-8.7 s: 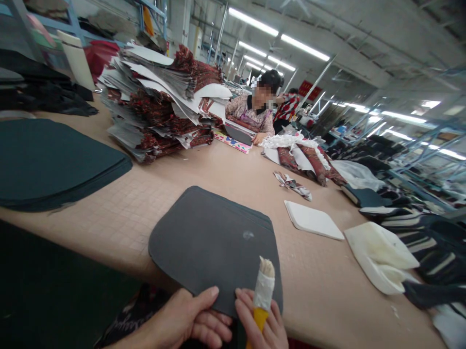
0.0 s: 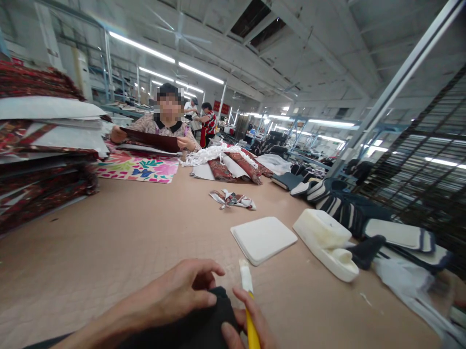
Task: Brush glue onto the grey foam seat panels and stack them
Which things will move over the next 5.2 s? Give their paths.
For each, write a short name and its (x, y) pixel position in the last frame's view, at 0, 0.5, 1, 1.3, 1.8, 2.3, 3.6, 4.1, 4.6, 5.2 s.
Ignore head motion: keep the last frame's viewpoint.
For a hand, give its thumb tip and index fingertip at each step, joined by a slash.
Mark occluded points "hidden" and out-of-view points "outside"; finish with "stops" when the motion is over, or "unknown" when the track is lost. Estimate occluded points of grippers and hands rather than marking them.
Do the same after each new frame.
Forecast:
yellow-handled glue brush: hidden hidden (241, 301) (217, 259) stops
stack of grey foam panels: (186, 328) (186, 332) (185, 318) (170, 285) (171, 286) (173, 286) (171, 286) (172, 287) stops
left hand: (216, 302)/(225, 279) (218, 301)/(219, 296) (211, 291)/(215, 286) (179, 274)/(192, 254) (176, 270)/(186, 250) (176, 272)/(180, 253) (179, 260)/(194, 234) (183, 258)/(196, 235) (177, 250)/(189, 239) (167, 273)/(173, 265)

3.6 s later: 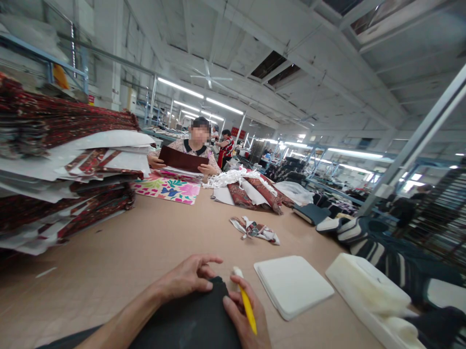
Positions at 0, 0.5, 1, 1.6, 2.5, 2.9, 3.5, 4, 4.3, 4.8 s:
yellow-handled glue brush: (245, 300) (245, 297) (244, 300) (245, 300) (250, 306) (248, 307) (259, 305) (162, 288) (161, 297) outside
stack of grey foam panels: (186, 322) (186, 324) (185, 324) (184, 326) (186, 317) (186, 325) outside stops
grey foam seat panel: hidden hidden hidden hidden hidden hidden (143, 266) (129, 270) (137, 267) hidden
left hand: (212, 294)/(224, 264) (215, 292)/(226, 266) (210, 282)/(217, 269) (201, 307)/(204, 299) (227, 289)/(232, 277) (225, 285)/(230, 275) (143, 287)/(153, 268) (79, 256)/(80, 252) (88, 253)/(90, 259) unknown
right hand: (227, 297)/(231, 279) (226, 299)/(231, 279) (226, 300)/(230, 281) (225, 300)/(232, 281) (232, 302)/(234, 281) (229, 303)/(232, 282) (233, 305)/(240, 295) (151, 316)/(150, 287) (162, 312)/(145, 300) unknown

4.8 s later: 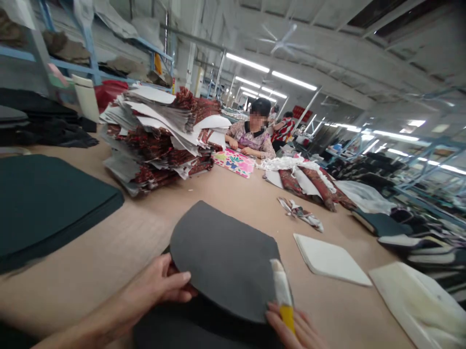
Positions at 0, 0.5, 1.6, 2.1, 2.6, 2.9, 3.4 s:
yellow-handled glue brush: (242, 253) (262, 344) (284, 324) (262, 336) outside outside outside
stack of grey foam panels: (193, 328) (193, 328) (193, 328) (193, 328) (214, 341) (217, 329) (217, 329)
grey foam seat panel: (227, 260) (224, 291) (239, 271) (243, 279) (219, 323) (219, 318) (219, 318)
left hand: (198, 266)/(199, 260) (182, 304)/(182, 299) (176, 328)/(191, 312) (177, 313)/(183, 328) outside outside outside

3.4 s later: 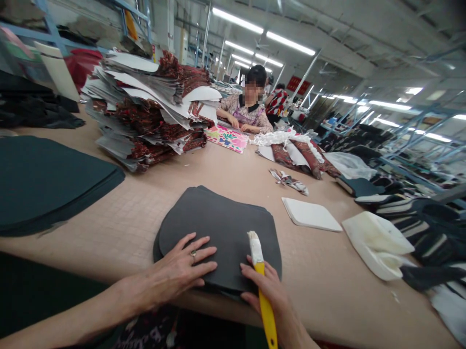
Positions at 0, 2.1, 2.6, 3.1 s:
yellow-handled glue brush: (262, 284) hidden hidden (320, 280)
stack of grey foam panels: (218, 246) hidden hidden (228, 229)

